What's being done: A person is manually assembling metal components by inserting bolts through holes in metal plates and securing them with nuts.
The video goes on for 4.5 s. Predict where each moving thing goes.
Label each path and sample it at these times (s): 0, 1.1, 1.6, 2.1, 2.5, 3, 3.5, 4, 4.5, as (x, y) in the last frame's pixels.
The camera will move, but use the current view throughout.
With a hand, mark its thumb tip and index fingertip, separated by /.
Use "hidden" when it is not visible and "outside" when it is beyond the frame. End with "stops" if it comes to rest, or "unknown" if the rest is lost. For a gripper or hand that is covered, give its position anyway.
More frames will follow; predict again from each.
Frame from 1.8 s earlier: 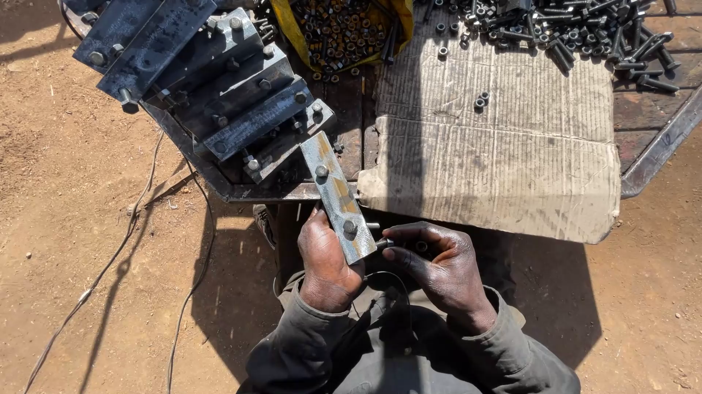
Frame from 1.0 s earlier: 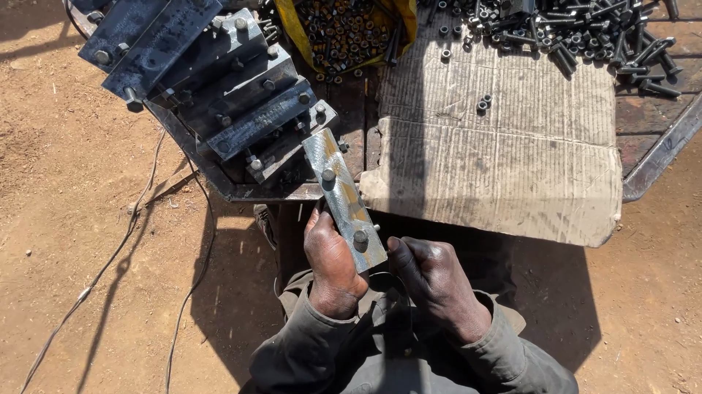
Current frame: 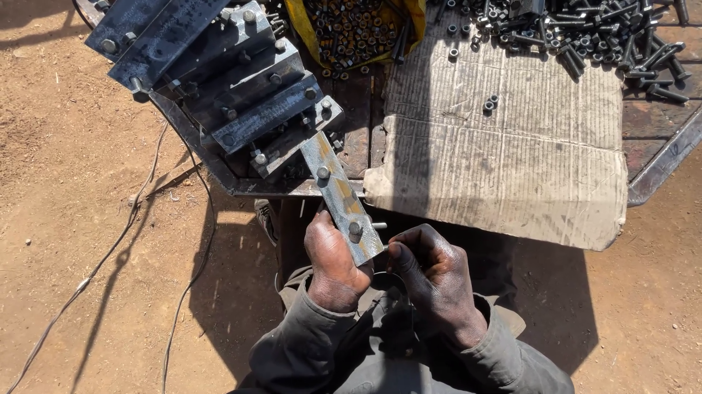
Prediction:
left hand: (336, 215)/(340, 219) (344, 214)/(359, 213) (333, 204)/(340, 199) (341, 208)/(352, 205) (334, 205)/(341, 209) (347, 206)/(358, 206) (344, 210)/(354, 209) (381, 213)/(370, 197) (374, 209)/(375, 188)
right hand: (389, 246)/(391, 252) (397, 239)/(422, 278) (386, 251)/(391, 229) (416, 238)/(408, 262) (424, 236)/(407, 264) (402, 246)/(387, 251) (407, 238)/(394, 259) (428, 227)/(413, 210) (432, 212)/(414, 234)

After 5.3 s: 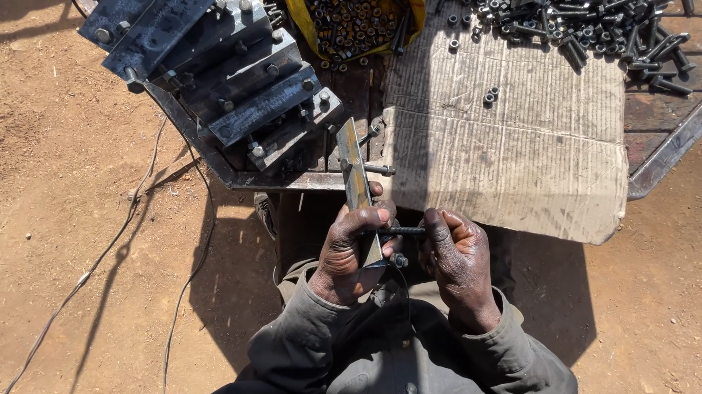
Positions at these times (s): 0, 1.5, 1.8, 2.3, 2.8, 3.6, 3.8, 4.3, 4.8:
steel angle bracket with yellow marks: (359, 192) (351, 192) (351, 193) (376, 189) (375, 200) (341, 198) (336, 195) (331, 196) (254, 85)
small hex nut: (399, 260) (396, 264) (394, 263) (413, 261) (414, 281) (386, 275) (381, 271) (379, 273) hidden
small hex nut: (426, 231) (425, 225) (427, 225) (444, 223) (439, 236) (417, 228) (412, 226) (394, 222) hidden
left hand: (389, 217)/(383, 189) (383, 225)/(378, 191) (378, 225)/(377, 187) (396, 210)/(406, 198) (408, 242)/(408, 201) (370, 238)/(364, 200) (366, 235)/(361, 198) (367, 239)/(353, 200) (284, 165)/(248, 80)
right hand: (432, 208)/(422, 234) (421, 231)/(414, 218) (428, 225)/(419, 232) (443, 224)/(434, 223) (441, 219)/(436, 247) (442, 218)/(416, 234) (433, 214)/(403, 222) (429, 210)/(417, 241) (443, 191)/(432, 215)

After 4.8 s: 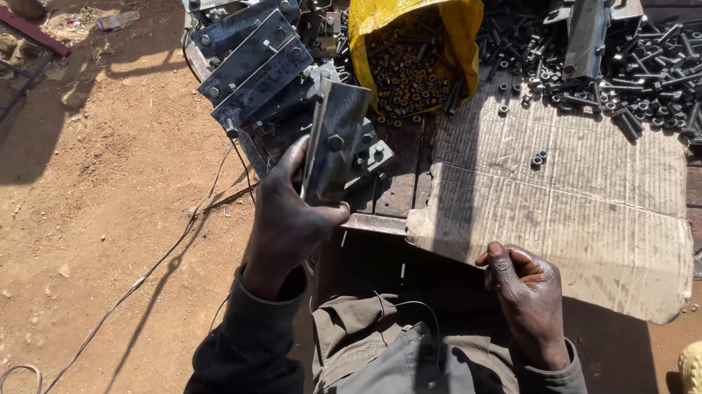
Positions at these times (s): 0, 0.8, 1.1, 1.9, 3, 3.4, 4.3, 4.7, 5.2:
steel angle bracket with yellow marks: (333, 140) (258, 22) (245, 38) stops
grey steel angle bracket: (585, 39) (585, 39) (585, 39) (559, 52) (395, 271) (401, 317) (431, 338) (417, 327) (421, 325)
small hex nut: hidden hidden hidden hidden hidden (436, 258) hidden hidden (448, 277)
left hand: (349, 208)/(329, 137) (252, 35)/outside (357, 58)/(358, 43) (436, 225)/(442, 221) (390, 235)/(393, 217) (389, 237)/(422, 247) (432, 261)/(450, 275) (402, 242)/(425, 251) (407, 241)/(430, 262)
right hand: (490, 246)/(477, 267) (489, 253)/(475, 275) (531, 214)/(518, 232) (548, 88)/(562, 77) (528, 192)/(518, 191) (435, 264)/(434, 254) (473, 258)/(493, 302) (473, 269)/(456, 243) (461, 279)/(447, 271)

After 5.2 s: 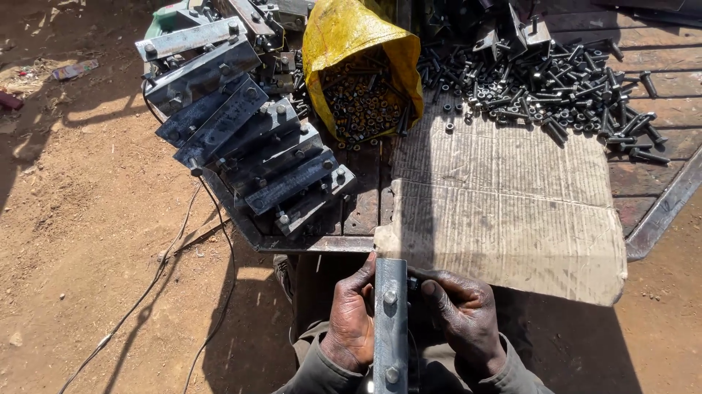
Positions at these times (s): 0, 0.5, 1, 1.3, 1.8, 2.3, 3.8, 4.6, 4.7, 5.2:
grey steel angle bracket: (391, 331) (401, 331) (395, 333) (392, 334) (395, 339) (391, 339) (366, 325) (378, 325) (378, 326) (385, 330)
small hex nut: (414, 282) (430, 277) (422, 273) (415, 274) (421, 276) (418, 278) (383, 263) (386, 256) (387, 257) (393, 263)
small hex nut: hidden hidden hidden hidden hidden hidden (415, 293) (423, 279) (426, 279) (436, 282)
left hand: (373, 253)/(396, 271) (385, 257)/(413, 273) (379, 257)/(403, 270) (376, 255)/(402, 276) (390, 266)/(400, 276) (384, 266)/(394, 274) (377, 277)/(384, 275) (377, 263)/(386, 258) (379, 263)/(388, 258) (384, 268)/(395, 259)
right hand: (425, 283)/(412, 277) (431, 286)/(428, 268) (438, 275)/(428, 258) (424, 282)/(458, 216) (420, 277)/(447, 219) (423, 267)/(423, 245) (427, 259)/(408, 263) (417, 274)/(414, 269) (419, 278)/(416, 273) (462, 258)/(439, 292)

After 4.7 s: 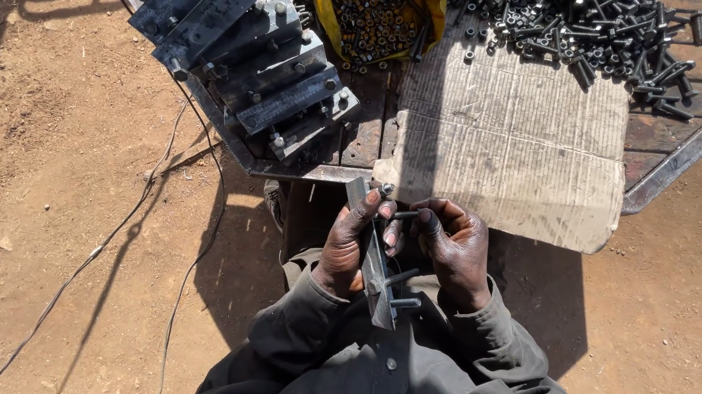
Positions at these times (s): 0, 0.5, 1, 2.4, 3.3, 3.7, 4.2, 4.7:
grey steel angle bracket: (371, 254) (377, 258) (368, 255) (376, 233) (368, 102) (378, 114) (430, 61) (462, 34)
left hand: (378, 193)/(387, 190) (383, 198)/(395, 191) (367, 194)/(378, 195) (375, 194)/(362, 191) (322, 263)/(304, 246) (333, 258)/(317, 242) (360, 203)/(331, 196) (393, 92)/(365, 101)
right hand: (416, 212)/(413, 208) (462, 196)/(433, 228) (445, 200)/(420, 221) (380, 227)/(379, 224) (351, 277)/(350, 266) (507, 314)/(515, 296) (514, 352)/(518, 321) (616, 279)/(641, 278)

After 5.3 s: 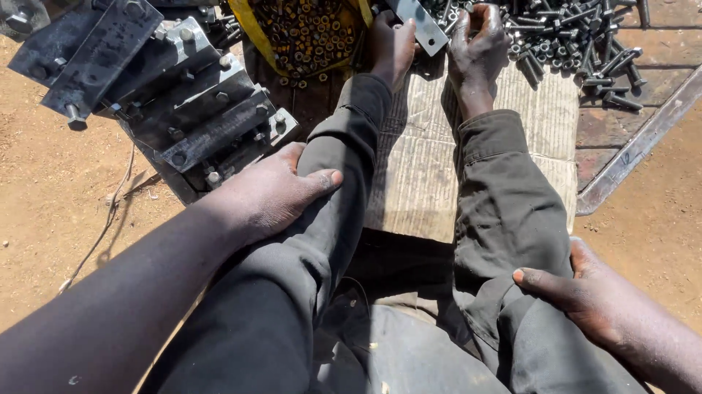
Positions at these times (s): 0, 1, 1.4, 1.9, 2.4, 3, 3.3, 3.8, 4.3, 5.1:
grey steel angle bracket: (415, 16) (378, 78) (404, 83) (445, 92) (430, 68) (391, 59) (374, 64) (374, 67) (357, 71) (353, 76)
black hex bolt: hidden hidden hidden hidden (453, 80) (424, 101) (408, 112) (398, 110) (370, 95) (364, 99)
left hand: (340, 171)/(319, 175) (394, 113)/(386, 108) (361, 238)/(348, 204) (334, 256)/(309, 210) (293, 170)/(283, 145) (419, 94)/(403, 73) (395, 82)/(381, 76) (375, 81)/(377, 77) (403, 101)/(391, 102) (387, 95)/(368, 92)
right hand: (518, 233)/(541, 215) (482, 343)/(490, 300) (501, 305)/(508, 259) (497, 311)/(530, 271) (557, 213)/(586, 190) (433, 99)/(438, 95) (410, 117)/(410, 104) (465, 93)/(469, 77) (419, 116)/(421, 96) (386, 130)/(387, 113)

